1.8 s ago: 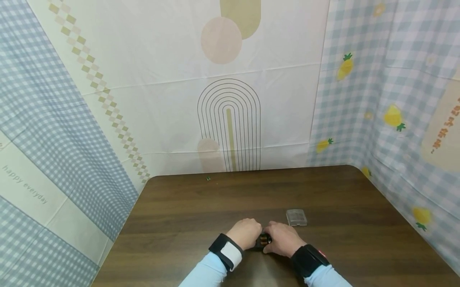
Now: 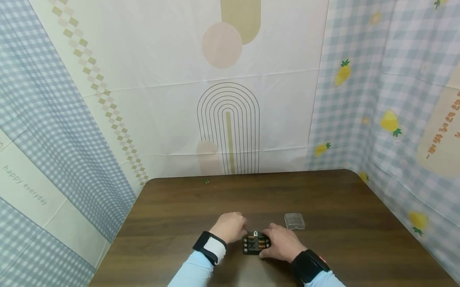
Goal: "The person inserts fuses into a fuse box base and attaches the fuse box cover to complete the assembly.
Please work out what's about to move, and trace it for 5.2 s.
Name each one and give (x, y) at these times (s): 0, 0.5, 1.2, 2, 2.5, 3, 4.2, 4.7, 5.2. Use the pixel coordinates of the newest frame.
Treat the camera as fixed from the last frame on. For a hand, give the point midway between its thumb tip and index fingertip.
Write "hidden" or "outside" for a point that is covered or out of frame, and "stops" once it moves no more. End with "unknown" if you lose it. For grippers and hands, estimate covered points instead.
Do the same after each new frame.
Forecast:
left hand: (247, 230) (238, 222) (231, 217) (225, 209) (223, 205) (221, 201) (217, 194) (217, 191) (214, 190)

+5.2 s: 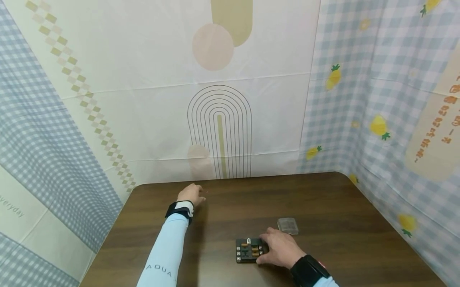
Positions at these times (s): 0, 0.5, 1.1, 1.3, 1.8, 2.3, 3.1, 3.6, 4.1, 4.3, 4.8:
left hand: (205, 196) (204, 194) (202, 192) (202, 191) (200, 190) (200, 188) (200, 188) (200, 191) (199, 192) stops

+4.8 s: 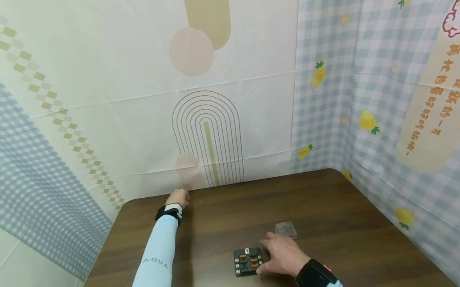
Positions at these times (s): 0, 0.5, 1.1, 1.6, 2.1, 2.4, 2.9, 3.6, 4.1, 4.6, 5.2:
left hand: (189, 203) (186, 202) (189, 204) (193, 205) (194, 205) (195, 206) (197, 207) (200, 211) (204, 215) (208, 217) (218, 220)

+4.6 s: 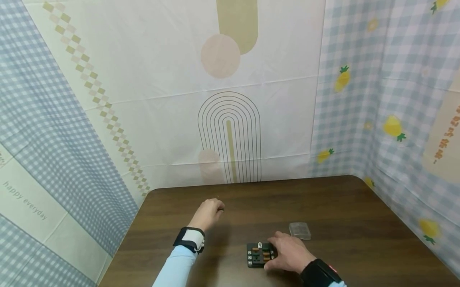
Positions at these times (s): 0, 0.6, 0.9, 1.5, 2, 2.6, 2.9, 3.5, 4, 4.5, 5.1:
small green blade fuse: hidden hidden (237, 218) (242, 224) (245, 230) (252, 240) hidden hidden hidden hidden hidden
left hand: (225, 210) (234, 213) (239, 217) (244, 223) (247, 230) (254, 240) (258, 246) (260, 254) (261, 258) stops

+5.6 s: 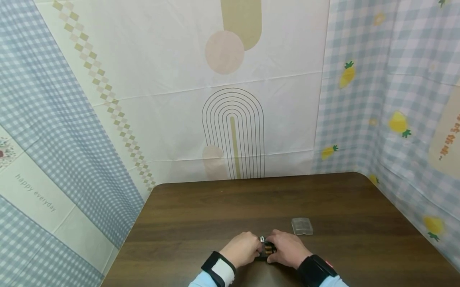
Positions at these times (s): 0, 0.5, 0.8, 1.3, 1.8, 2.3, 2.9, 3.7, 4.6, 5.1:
left hand: (261, 254) (261, 254) (261, 254) (261, 254) (260, 254) (259, 254) (260, 254) (260, 252) (255, 244) (254, 244)
right hand: (269, 253) (269, 253) (269, 253) (269, 253) (269, 253) (269, 252) (269, 253) (269, 253) (270, 247) (273, 243)

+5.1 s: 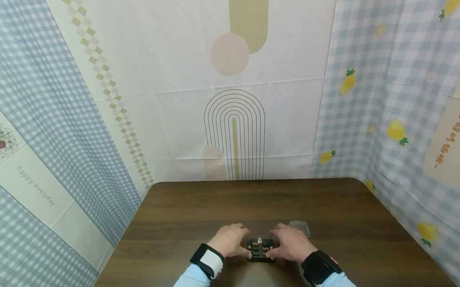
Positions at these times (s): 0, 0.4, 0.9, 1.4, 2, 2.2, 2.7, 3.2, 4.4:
right hand: (270, 244) (276, 238) (284, 229) (291, 224) (295, 226) stops

